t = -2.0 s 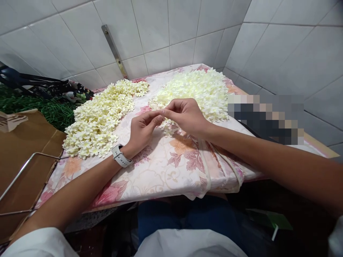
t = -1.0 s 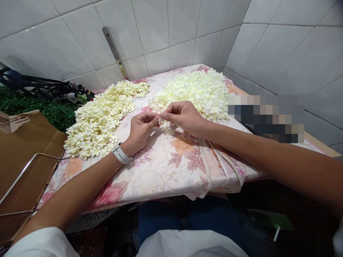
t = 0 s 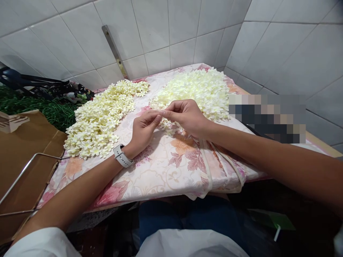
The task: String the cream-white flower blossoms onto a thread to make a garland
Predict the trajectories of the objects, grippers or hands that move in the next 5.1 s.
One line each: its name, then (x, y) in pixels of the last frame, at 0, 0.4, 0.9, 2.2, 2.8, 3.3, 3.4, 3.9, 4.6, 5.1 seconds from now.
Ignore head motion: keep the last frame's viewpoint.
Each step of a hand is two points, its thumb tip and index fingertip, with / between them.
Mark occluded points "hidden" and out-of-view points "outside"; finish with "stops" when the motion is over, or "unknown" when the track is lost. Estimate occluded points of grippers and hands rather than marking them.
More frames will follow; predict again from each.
left hand: (166, 116)/(166, 119) (160, 112)/(159, 114) (166, 114)/(165, 118) (164, 117)/(161, 116) (165, 117)/(160, 114) (164, 117)/(155, 115) (162, 116)/(154, 114) (165, 117)/(159, 118) (165, 116)/(159, 119) (166, 117)/(157, 124)
right hand: (157, 112)/(166, 117) (156, 111)/(164, 117) (163, 111)/(168, 118) (159, 117)/(165, 122) (161, 116)/(163, 121) (163, 119)/(165, 121) (164, 119)/(167, 120) (162, 117)/(167, 121) (162, 111)/(168, 117) (158, 122)/(165, 120)

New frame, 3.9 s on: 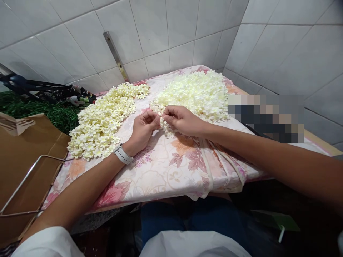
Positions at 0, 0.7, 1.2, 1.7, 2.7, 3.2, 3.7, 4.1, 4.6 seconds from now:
right hand: (162, 118)/(167, 122) (163, 113)/(169, 118) (159, 123)/(165, 121) (160, 118)/(167, 123) (167, 109)/(171, 106) (156, 125)/(164, 121) (157, 121)/(165, 120) (157, 120)/(169, 118) (162, 117)/(165, 116)

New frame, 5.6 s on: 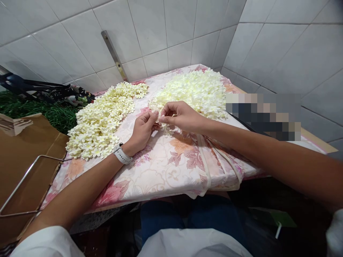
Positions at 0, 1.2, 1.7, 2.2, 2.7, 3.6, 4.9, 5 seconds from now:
cream blossom with yellow centre: hidden hidden hidden hidden (143, 126) (146, 133) (149, 134) (150, 135)
left hand: (160, 112)/(159, 122) (163, 118)/(158, 118) (146, 101)/(143, 104) (118, 143)/(119, 134) (144, 134)/(136, 131) (146, 130)/(148, 130) (154, 136)/(150, 138) (155, 137)/(149, 140)
right hand: (157, 120)/(164, 119) (163, 108)/(167, 105) (167, 104)/(165, 104) (166, 119)/(164, 114) (151, 132)/(152, 130) (146, 133)/(159, 137) (150, 132)/(158, 137) (153, 135)/(160, 139)

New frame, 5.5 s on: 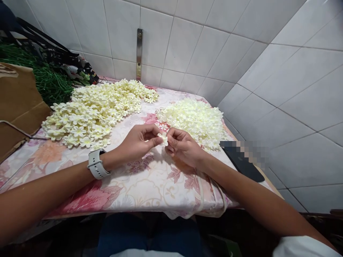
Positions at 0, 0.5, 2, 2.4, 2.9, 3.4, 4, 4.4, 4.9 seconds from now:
left hand: (170, 141)/(161, 141) (163, 143)/(165, 135) (163, 145)/(160, 138) (164, 141)/(160, 135) (167, 142)/(161, 134) (160, 144)/(151, 137) (168, 136)/(157, 131) (163, 142)/(151, 138) (161, 142)/(154, 138)
right hand: (167, 138)/(170, 143) (165, 142)/(169, 148) (163, 145)/(169, 150) (165, 141)/(169, 146) (165, 145)/(171, 150) (162, 145)/(164, 151) (163, 142)/(171, 147) (164, 146)/(172, 152) (164, 143)/(170, 151)

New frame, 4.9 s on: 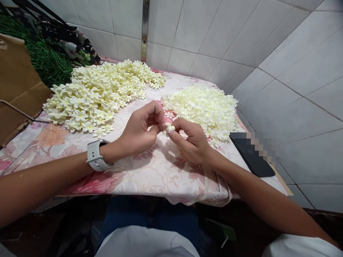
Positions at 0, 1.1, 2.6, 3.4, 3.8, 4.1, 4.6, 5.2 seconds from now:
cream blossom with yellow centre: (170, 129) (169, 122) (173, 123) (171, 125) (168, 126) (156, 140) (166, 143) (173, 127)
thin white blossom: hidden hidden hidden hidden hidden (174, 129) (168, 122) hidden
left hand: (167, 130)/(160, 125) (176, 124)/(168, 131) (174, 124)/(170, 123) (175, 125)/(166, 127) (170, 113)/(160, 119) (171, 109)/(169, 112) (171, 124)/(169, 121) (174, 104)/(161, 104)
right hand: (170, 131)/(176, 140) (171, 126)/(176, 124) (177, 128)/(175, 122) (173, 128)/(172, 127) (170, 130)/(171, 126) (158, 142)/(158, 140) (167, 125)/(168, 125) (163, 136)/(166, 132)

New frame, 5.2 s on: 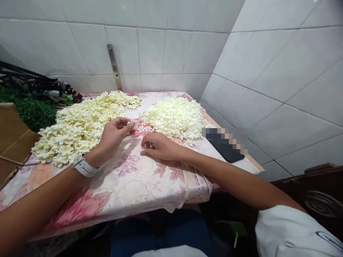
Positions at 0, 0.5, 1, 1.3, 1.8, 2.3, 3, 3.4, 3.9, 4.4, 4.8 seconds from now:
cream blossom with yellow centre: (147, 141) (149, 129) (149, 131) (151, 132) (149, 132) (148, 134) stops
thin white blossom: hidden hidden hidden hidden hidden (163, 131) (154, 123) hidden hidden hidden hidden
left hand: (140, 123)/(132, 125) (152, 130)/(152, 134) (151, 132)/(152, 128) (152, 134)/(152, 130) (149, 132)/(151, 128) (149, 132)/(153, 129) (148, 129)/(149, 131) (148, 129)/(149, 132) (149, 129)/(150, 133) (149, 129)/(149, 134) (148, 133)/(148, 132)
right hand: (142, 150)/(144, 146) (148, 133)/(150, 134) (151, 130)/(152, 135) (152, 128)/(154, 134) (153, 123)/(155, 123) (150, 132)/(153, 136) (149, 127)/(157, 120) (151, 124)/(157, 124) (152, 124)/(162, 122) (156, 118)/(165, 122) (147, 136)/(148, 135)

